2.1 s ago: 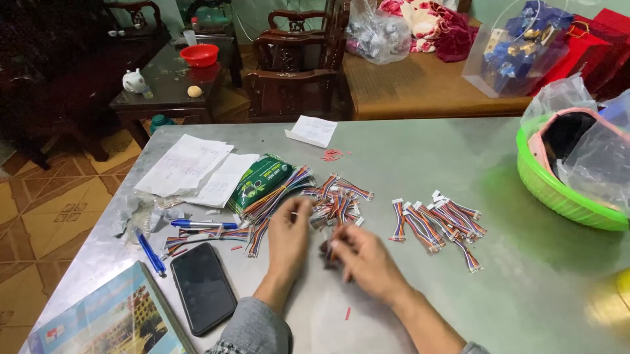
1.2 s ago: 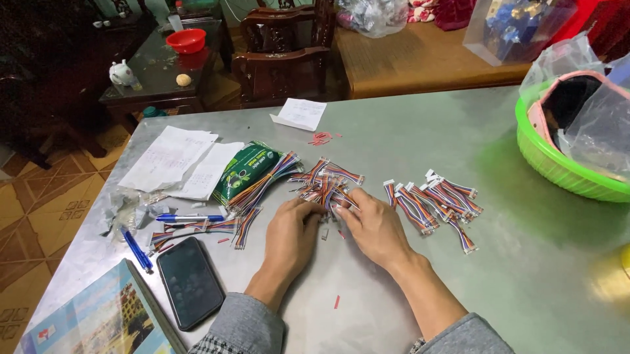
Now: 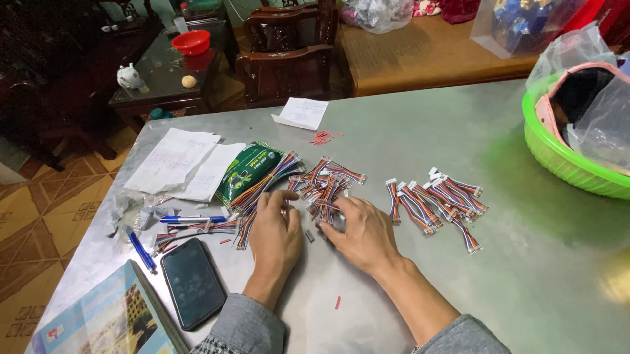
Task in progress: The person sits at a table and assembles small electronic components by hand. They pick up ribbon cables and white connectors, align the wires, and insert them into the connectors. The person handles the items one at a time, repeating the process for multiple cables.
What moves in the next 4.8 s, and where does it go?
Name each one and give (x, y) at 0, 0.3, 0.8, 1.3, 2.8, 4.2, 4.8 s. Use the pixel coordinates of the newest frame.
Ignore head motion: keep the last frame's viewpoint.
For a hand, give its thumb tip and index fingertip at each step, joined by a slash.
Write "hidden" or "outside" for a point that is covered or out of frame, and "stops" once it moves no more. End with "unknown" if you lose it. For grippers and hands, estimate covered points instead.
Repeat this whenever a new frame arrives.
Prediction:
multicolored ribbon cable: hidden hidden (327, 199) (355, 184) (336, 195) (344, 204) (330, 191)
left hand: (291, 210)/(298, 201) (300, 217)/(298, 198) (315, 219)/(323, 215) (315, 219)/(318, 214) (328, 212)/(331, 217) (340, 220)/(339, 227) (326, 208)/(331, 212)
right hand: (326, 217)/(330, 214) (338, 210)/(339, 211) (335, 213)/(340, 210) (357, 189)/(358, 201) (320, 202)/(323, 205) (349, 185)/(354, 198) (333, 195)/(338, 199)

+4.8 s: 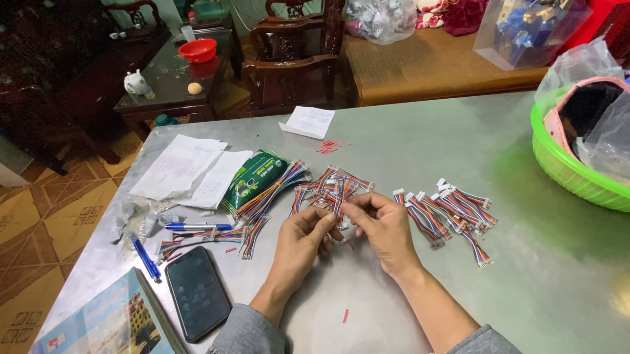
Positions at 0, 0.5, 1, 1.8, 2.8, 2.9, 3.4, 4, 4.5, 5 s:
multicolored ribbon cable: (339, 200) (339, 200) (367, 195) (359, 200) (347, 211) (347, 210) (346, 220) (348, 211) (353, 212) (347, 219)
left hand: (334, 217)/(339, 221) (332, 215)/(338, 217) (335, 227)/(338, 219) (327, 220)/(329, 213) (325, 211)/(329, 200) (326, 212)/(331, 201) (325, 213)/(331, 202) (332, 211)/(336, 207) (331, 220)/(336, 203) (325, 220)/(331, 204)
right hand: (341, 204)/(346, 208) (343, 206)/(348, 212) (357, 192)/(357, 194) (341, 209)/(346, 206) (335, 219)/(340, 218) (335, 221)/(340, 218) (333, 222)/(334, 221) (335, 220)/(339, 214) (338, 224)/(345, 220) (335, 226)/(339, 221)

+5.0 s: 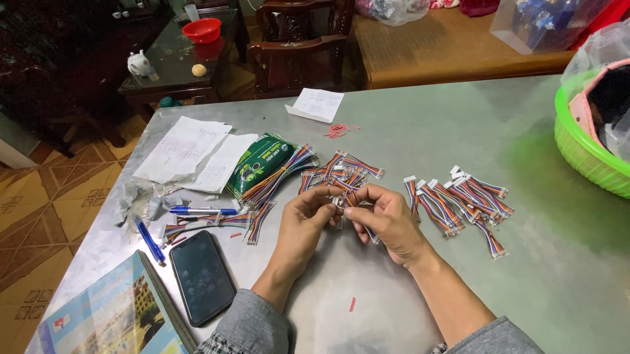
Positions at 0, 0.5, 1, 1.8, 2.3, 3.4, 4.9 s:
left hand: (333, 207)/(340, 190) (341, 199)/(344, 194) (343, 210)/(346, 191) (341, 212)/(346, 195) (343, 201)/(347, 198) (346, 211)/(349, 195) (344, 213)/(350, 195)

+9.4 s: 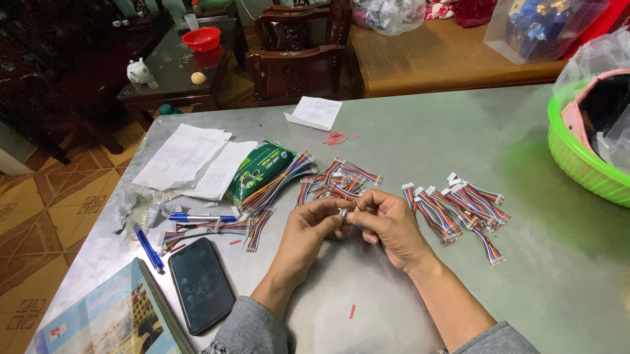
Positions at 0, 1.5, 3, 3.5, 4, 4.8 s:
multicolored ribbon cable: hidden hidden (339, 195) (341, 202) (341, 182) (360, 200)
left hand: (342, 218)/(350, 203) (332, 206)/(331, 186) (347, 230)/(346, 203) (324, 208)/(333, 195) (335, 203)/(334, 193) (342, 215)/(343, 217)
right hand: (349, 217)/(357, 216) (371, 200)/(376, 197) (357, 203)/(359, 200) (360, 198)/(357, 197) (356, 193)/(356, 186) (346, 198)/(349, 198)

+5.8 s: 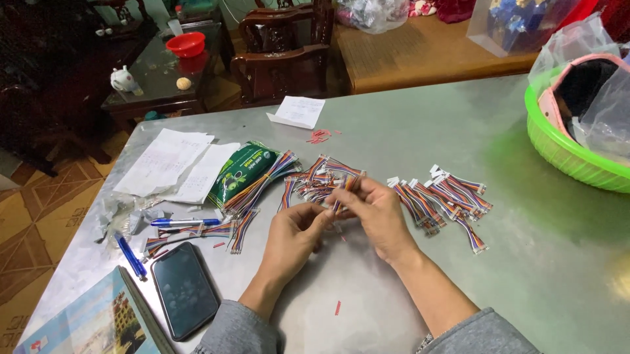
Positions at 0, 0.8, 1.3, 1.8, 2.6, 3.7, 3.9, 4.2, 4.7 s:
multicolored ribbon cable: (345, 194) (352, 192) (340, 193) (337, 196) (339, 207) (342, 197) stops
left hand: (335, 213)/(335, 219) (323, 212)/(323, 209) (317, 203)/(319, 195) (314, 200)/(319, 189) (315, 204)/(321, 197) (326, 213)/(328, 193) (326, 216)/(331, 196) (326, 212)/(328, 197) (326, 205)/(329, 200)
right hand: (330, 189)/(331, 188) (332, 201)/(337, 197) (326, 203)/(331, 200) (324, 208)/(328, 203) (325, 211)/(328, 211) (330, 212)/(334, 207) stops

